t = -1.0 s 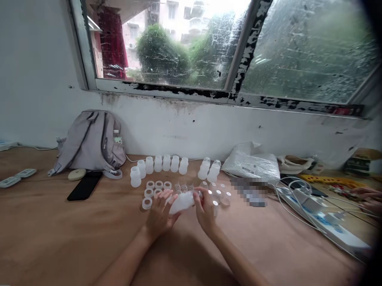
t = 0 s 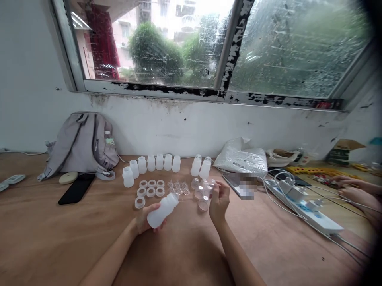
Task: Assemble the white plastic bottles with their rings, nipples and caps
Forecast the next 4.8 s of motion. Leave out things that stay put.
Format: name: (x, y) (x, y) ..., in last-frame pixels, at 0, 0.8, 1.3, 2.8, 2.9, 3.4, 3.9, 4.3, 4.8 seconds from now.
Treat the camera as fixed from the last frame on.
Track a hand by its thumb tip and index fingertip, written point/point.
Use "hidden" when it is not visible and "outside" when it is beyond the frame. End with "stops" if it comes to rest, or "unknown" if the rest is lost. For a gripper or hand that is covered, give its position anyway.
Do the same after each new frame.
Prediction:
white plastic bottle: (161, 212) (161, 206) (161, 205) (171, 210) (169, 216) (164, 208) (167, 210) (165, 205) (160, 190)
clear plastic cap: (208, 190) (215, 203) hidden (223, 203) stops
white screw ring: (173, 199) (169, 192) (168, 189) (180, 200) (179, 202) (174, 191) (178, 195) (182, 189) (171, 209)
clear silicone nipple: (177, 193) (172, 186) (171, 184) (184, 196) (184, 196) (179, 188) (181, 191) (186, 188) (172, 206)
left hand: (162, 205)/(171, 216) (161, 199)/(168, 202) (161, 198)/(167, 200) (177, 215)/(176, 212) (174, 209)/(177, 216) (163, 198)/(171, 206) (168, 202)/(171, 212) (162, 196)/(170, 203) (159, 194)/(155, 187)
right hand: (216, 187)/(212, 185) (213, 197)/(217, 193) (207, 203)/(205, 195) (177, 193)/(180, 201) (177, 193)/(181, 201) (184, 188)/(182, 191) (184, 188)/(183, 192) (190, 185)/(187, 184) (172, 204)/(169, 206)

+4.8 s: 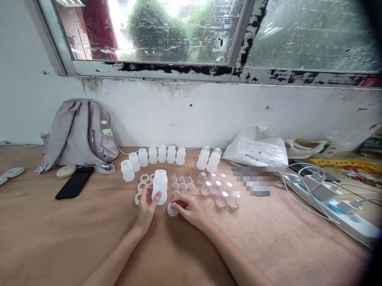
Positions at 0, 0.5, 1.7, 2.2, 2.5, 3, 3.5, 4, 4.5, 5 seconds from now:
white plastic bottle: (160, 188) (176, 179) (191, 158) stops
clear plastic cap: (205, 150) (205, 150) (205, 150) (205, 150) (205, 150) (205, 150) (205, 150) (205, 150) (207, 149) (222, 155)
white screw ring: (173, 210) (172, 211) (166, 204) (168, 209) (170, 210) (157, 199) (152, 198) stops
clear silicone nipple: (174, 206) (172, 207) (167, 202) (170, 208) (172, 208) (186, 194) stops
left hand: (159, 192)/(155, 184) (166, 200)/(158, 183) (169, 208)/(168, 198) (171, 213)/(171, 204) (173, 216)/(172, 205) (159, 201)/(158, 194) (154, 200)/(153, 189) (156, 198)/(156, 190) (157, 199)/(160, 193) (164, 207)/(168, 200)
right hand: (174, 203)/(171, 205) (186, 180)/(183, 180) (175, 187)/(176, 188) (174, 208)/(175, 207) (178, 210)/(175, 207) (189, 196)/(188, 191) (189, 196)/(186, 191) (198, 178)/(195, 172) (207, 155)/(208, 147) (213, 156)/(219, 151)

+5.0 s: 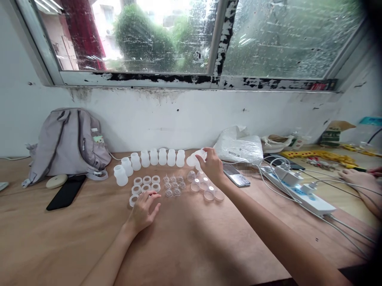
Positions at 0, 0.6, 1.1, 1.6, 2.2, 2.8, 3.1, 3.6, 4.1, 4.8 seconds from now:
white plastic bottle: (195, 159) (181, 202) (175, 219) (159, 198) (161, 196) (175, 205) (178, 209) (178, 207) (176, 214) (173, 212)
clear plastic cap: (205, 154) (195, 194) (197, 202) (202, 185) (200, 191) hidden hidden hidden hidden hidden
white screw ring: hidden hidden (189, 207) (161, 181) (160, 180) (184, 197) (188, 201) (189, 201) (185, 202) (183, 197)
clear silicone nipple: hidden hidden hidden (161, 173) (160, 171) (188, 194) (192, 199) (192, 198) (189, 197) (188, 192)
left hand: (157, 205)/(161, 198) (184, 210)/(180, 190) (182, 218)/(185, 219) (158, 188)/(164, 183) (156, 186)/(163, 185) (182, 209)/(180, 198) (185, 217)/(183, 197) (186, 212)/(185, 199) (184, 207)/(184, 206) (172, 196)/(185, 206)
right hand: (198, 155)/(203, 150) (188, 192)/(188, 190) (195, 196)/(194, 199) (195, 184)/(201, 179) (200, 192)/(198, 187) (182, 199)/(187, 203) (182, 197)/(188, 202) (183, 195)/(189, 201) (181, 195)/(186, 201) (188, 189)/(189, 191)

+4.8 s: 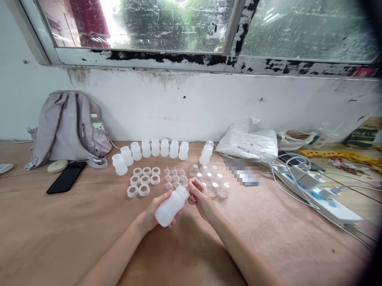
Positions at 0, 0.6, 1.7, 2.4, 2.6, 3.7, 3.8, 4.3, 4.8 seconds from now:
white plastic bottle: (170, 207) (170, 207) (168, 189) (191, 153) stops
white screw ring: (183, 192) (184, 191) (176, 202) (175, 200) (174, 201) (167, 193) (166, 192) (170, 196) (171, 198)
clear silicone nipple: (188, 188) (188, 186) (176, 198) (176, 198) (174, 199) (168, 192) (166, 191) (170, 195) (172, 197)
left hand: (171, 190)/(184, 201) (171, 190)/(184, 201) (172, 192)/(164, 182) (177, 204)/(174, 190) (175, 203)/(174, 197) (169, 193)/(170, 188) (167, 191)/(169, 187) (169, 194)/(172, 194) (167, 194)/(171, 196)
right hand: (189, 184)/(190, 187) (193, 181)/(188, 181) (182, 195)/(179, 182) (200, 157)/(198, 156) (199, 148)/(198, 148) (184, 160)/(181, 158) (176, 181)/(172, 178) (172, 200)/(171, 191) (170, 202)/(171, 195)

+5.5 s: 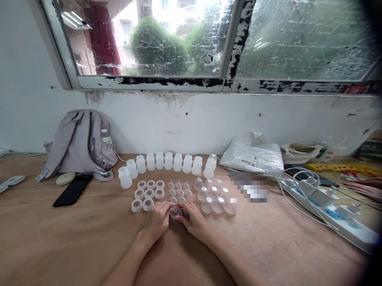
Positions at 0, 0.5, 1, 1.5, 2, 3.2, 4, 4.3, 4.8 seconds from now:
white screw ring: (175, 213) (176, 212) (174, 220) (174, 218) (162, 209) (159, 204) (159, 202) (159, 201) (160, 198)
clear silicone nipple: (175, 211) (176, 210) (175, 210) (185, 206) (190, 202) stops
left hand: (170, 208)/(177, 208) (171, 210)/(179, 205) (175, 212)/(177, 206) (182, 226)/(181, 204) (166, 212)/(167, 201) (167, 210)/(162, 193) (163, 202)/(161, 187) (163, 201)/(162, 188) (161, 195)/(161, 182)
right hand: (177, 216)/(175, 208) (178, 215)/(175, 205) (181, 213)/(178, 206) (186, 206)/(184, 207) (194, 200)/(191, 202) (194, 200)/(191, 196) (187, 206)/(182, 204) (195, 188)/(190, 186) (211, 161)/(211, 154)

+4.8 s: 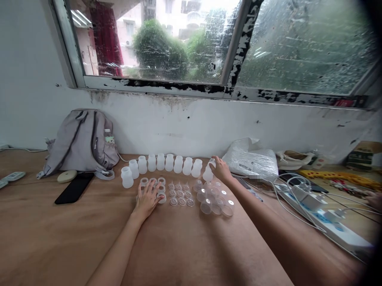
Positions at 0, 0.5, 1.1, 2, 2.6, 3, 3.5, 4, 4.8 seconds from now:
white plastic bottle: (209, 172) (196, 184) (187, 219) (172, 232) (163, 205) (162, 201) (168, 204) (173, 205) (165, 214)
clear plastic cap: (213, 163) (216, 182) (202, 208) (210, 210) (229, 186) (228, 185) (226, 187) stops
white screw ring: hidden hidden (195, 213) (189, 226) (170, 189) (163, 186) (170, 190) (177, 194) (174, 198)
clear silicone nipple: hidden hidden hidden (197, 222) (173, 182) (164, 179) (172, 183) (179, 190) (179, 191)
left hand: (162, 195)/(162, 183) (161, 195)/(163, 186) (189, 229)/(189, 208) (171, 226)/(188, 241) (165, 197)/(175, 198) (163, 194)/(170, 192) (176, 203)/(172, 198) (179, 215)/(177, 205) (171, 214)/(176, 212)
right hand: (211, 163)/(211, 157) (209, 182)/(214, 175) (196, 203)/(197, 209) (216, 204)/(209, 203) (228, 186)/(233, 180) (225, 185)/(225, 182) (194, 183)/(194, 176) (170, 192)/(172, 192) (182, 188)/(181, 190)

